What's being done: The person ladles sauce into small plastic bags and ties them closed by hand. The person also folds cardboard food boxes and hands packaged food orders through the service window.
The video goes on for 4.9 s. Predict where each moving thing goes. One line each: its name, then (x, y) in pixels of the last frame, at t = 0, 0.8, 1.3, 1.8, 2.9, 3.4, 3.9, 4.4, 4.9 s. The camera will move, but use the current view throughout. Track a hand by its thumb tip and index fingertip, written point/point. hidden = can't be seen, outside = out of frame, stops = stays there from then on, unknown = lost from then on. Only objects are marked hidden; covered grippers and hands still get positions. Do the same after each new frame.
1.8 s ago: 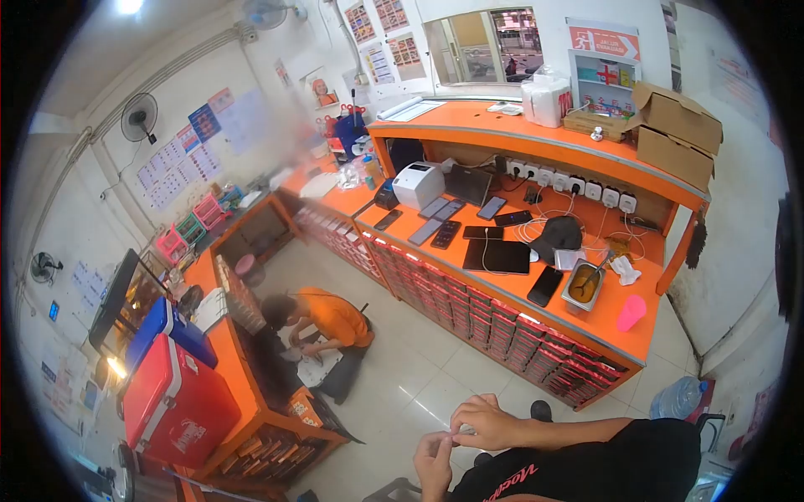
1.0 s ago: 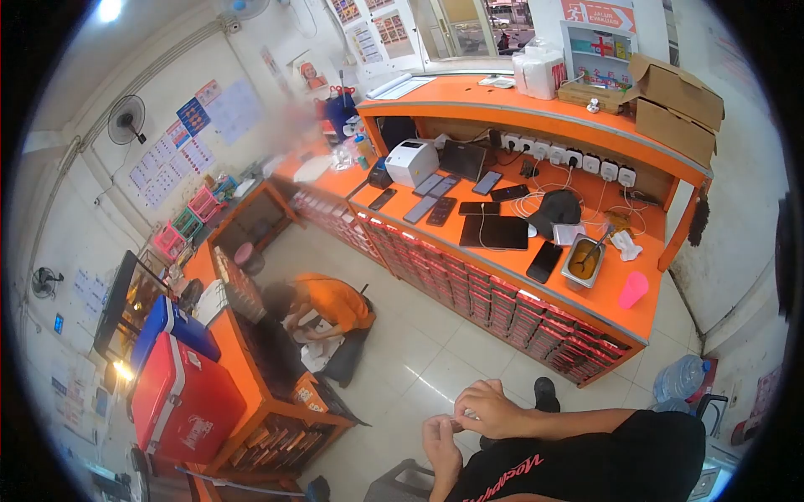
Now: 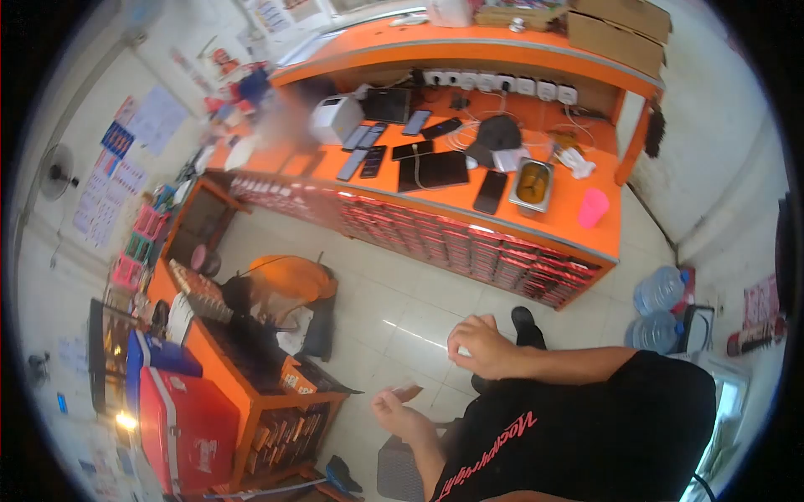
small plastic bag of sauce: (404, 394) (556, 230) (563, 137) hidden hidden hidden hidden hidden hidden
small clear plastic bag: hidden hidden hidden hidden (518, 200) (506, 232) (512, 230) (529, 222) (532, 215)
crumpled white tissue: (575, 162) (575, 162) (575, 162) (575, 162) (589, 163) (591, 163) (582, 160) (519, 84) (519, 84)
left hand: (386, 391)/(391, 394) (481, 273)/(482, 271) (497, 263)/(493, 265) (494, 265)/(490, 268) (525, 203)/(526, 207) (512, 229)/(512, 231) (517, 228)/(517, 230) (533, 226)/(531, 226) (534, 227)/(535, 232)
right hand: (453, 360)/(456, 356) (553, 221)/(561, 224) (569, 136)/(571, 137) (540, 133)/(540, 130) (593, 164)/(591, 161) (589, 161)/(585, 161) (579, 156)/(577, 152) (540, 172)/(519, 162) (546, 212)/(540, 204)

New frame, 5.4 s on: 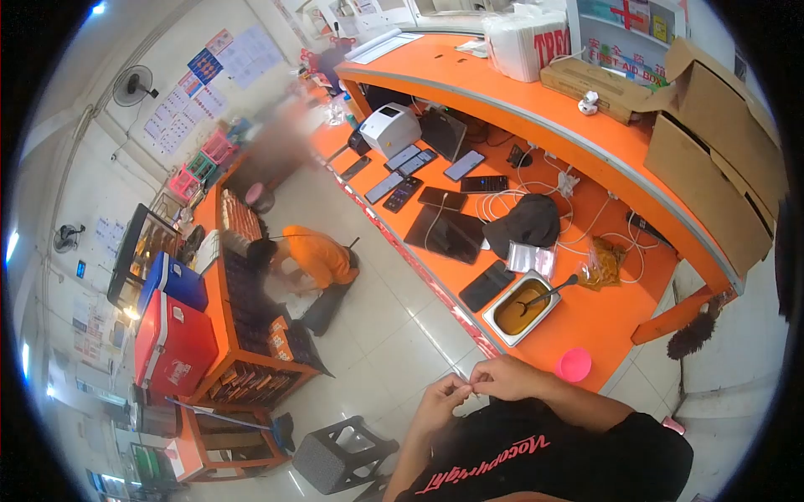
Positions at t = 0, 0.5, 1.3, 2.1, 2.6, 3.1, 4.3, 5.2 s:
small clear plastic bag: (466, 382) (474, 370) (471, 351) (467, 351) (454, 341) (458, 343) (473, 333) (477, 327)
left hand: (469, 385)/(467, 392) (474, 376)/(468, 382) (472, 366)/(462, 369) (449, 342)/(454, 345) (436, 335)/(442, 335) (445, 340)/(438, 335) (483, 338)/(467, 320) (486, 329)/(476, 314)
right hand: (473, 388)/(477, 387) (478, 375)/(482, 381) (472, 361)/(480, 353) (473, 365)/(466, 347) (507, 338)/(512, 305) (561, 276)/(558, 283) (557, 290)/(550, 297) (568, 282)/(565, 287)

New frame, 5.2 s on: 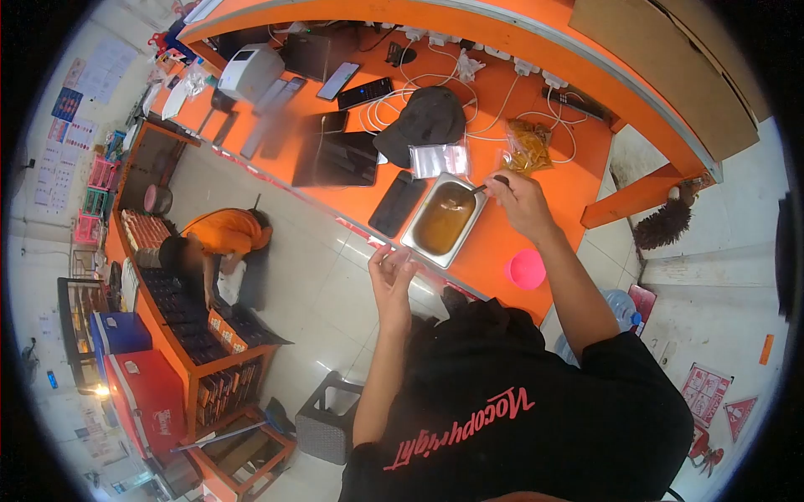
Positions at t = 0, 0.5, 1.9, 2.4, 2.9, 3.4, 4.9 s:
small clear plastic bag: (397, 262) (395, 263) (378, 254) (382, 257) (385, 244) (391, 238) (414, 227)
black ladle: (469, 195) (465, 211) (477, 200) (479, 198) (483, 194) hidden (471, 171)
left hand: (408, 262)/(391, 246) (404, 262)/(387, 246) (399, 254)/(359, 237) (401, 254)/(365, 239) (403, 248)/(366, 232) (411, 245)/(374, 226) (434, 228)/(392, 203)
right hand: (493, 180)/(491, 187) (486, 187)/(480, 199) (517, 174)/(511, 183) (524, 171)/(516, 180) (528, 171)/(521, 179) unknown

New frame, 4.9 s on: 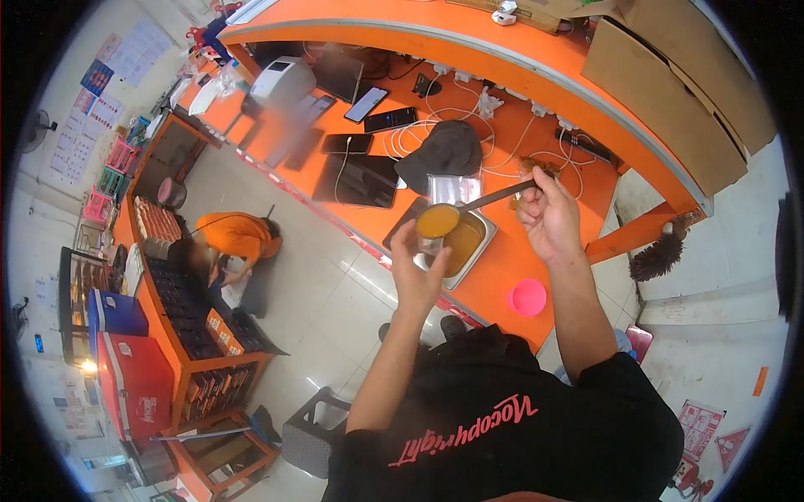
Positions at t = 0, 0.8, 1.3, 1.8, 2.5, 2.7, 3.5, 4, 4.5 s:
small clear plastic bag: (428, 247) (426, 260) (426, 257) (427, 249) (430, 249) (430, 249) (431, 251) (428, 252) (361, 306)
black ladle: (485, 201) (480, 208) (483, 206) (487, 208) (486, 221) (486, 226) (484, 227) (486, 212) (462, 249)
left hand: (446, 250)/(411, 223) (446, 255)/(408, 226) (444, 255)/(407, 226) (445, 255)/(407, 226) (446, 255)/(407, 225) (447, 256)/(407, 224) (450, 254)/(410, 221) (444, 256)/(406, 226) (384, 308)/(340, 292)
right hand: (540, 170)/(536, 178) (538, 170)/(527, 181) (546, 169)/(531, 180) (550, 173)/(532, 182) (543, 198)/(530, 199) (541, 209)/(531, 208) (538, 218)/(528, 212) (550, 186)/(536, 190) (482, 243)/(484, 229)

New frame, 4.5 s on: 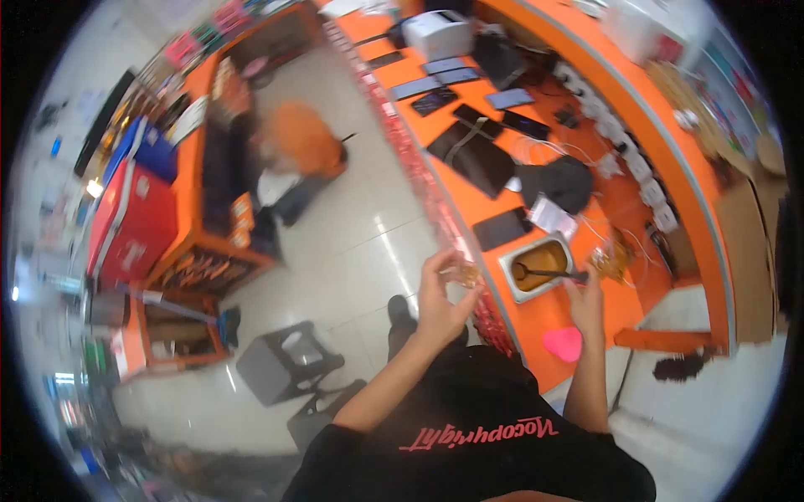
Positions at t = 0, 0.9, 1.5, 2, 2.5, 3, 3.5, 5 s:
small clear plastic bag: (462, 275) (315, 266) (297, 279) (283, 281) (272, 280) (296, 288) (377, 299) hidden
black ladle: (548, 274) (551, 255) stops
pack of clear plastic bags: (553, 217) (553, 217) (553, 217) (553, 217) (553, 217) (553, 217) (553, 217) (598, 209)
left hand: (479, 287)/(452, 251) (310, 277)/(295, 244) (292, 270)/(297, 269) (280, 276)/(283, 278) (265, 269)/(270, 273) (290, 271)/(293, 275) (351, 260)/(355, 271) (511, 201)/(507, 196)
right hand: (570, 278)/(576, 268) (329, 273)/(333, 268) (292, 282)/(301, 280) (281, 284)/(289, 282) (273, 284)/(278, 285) (301, 292)/(304, 295) (390, 312)/(394, 310) (620, 210)/(616, 208)

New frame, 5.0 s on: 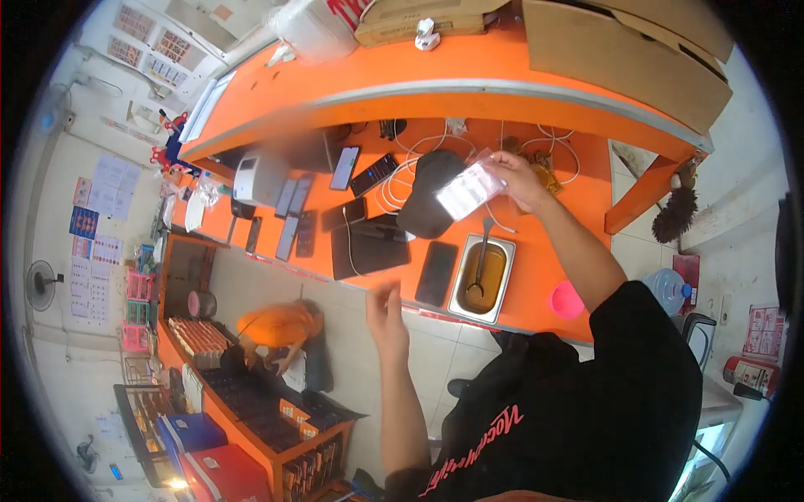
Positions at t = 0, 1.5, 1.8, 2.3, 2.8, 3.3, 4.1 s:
pack of clear plastic bags: (470, 190) (475, 222) stops
small clear plastic bag: hidden hidden (493, 183) (495, 176) (455, 320) (452, 329) (449, 330)
left hand: (395, 289)/(392, 284) (420, 235)/(415, 229) (409, 286)/(406, 280) (425, 323)/(427, 317) (454, 329)/(459, 326) (452, 335)/(458, 338) (453, 339)/(455, 344)
right hand: (485, 167)/(481, 168) (497, 195)/(494, 186) (501, 183)/(503, 183) (499, 169)/(504, 165) (464, 323)/(466, 321) (462, 335)/(468, 331) (461, 341)/(470, 338)

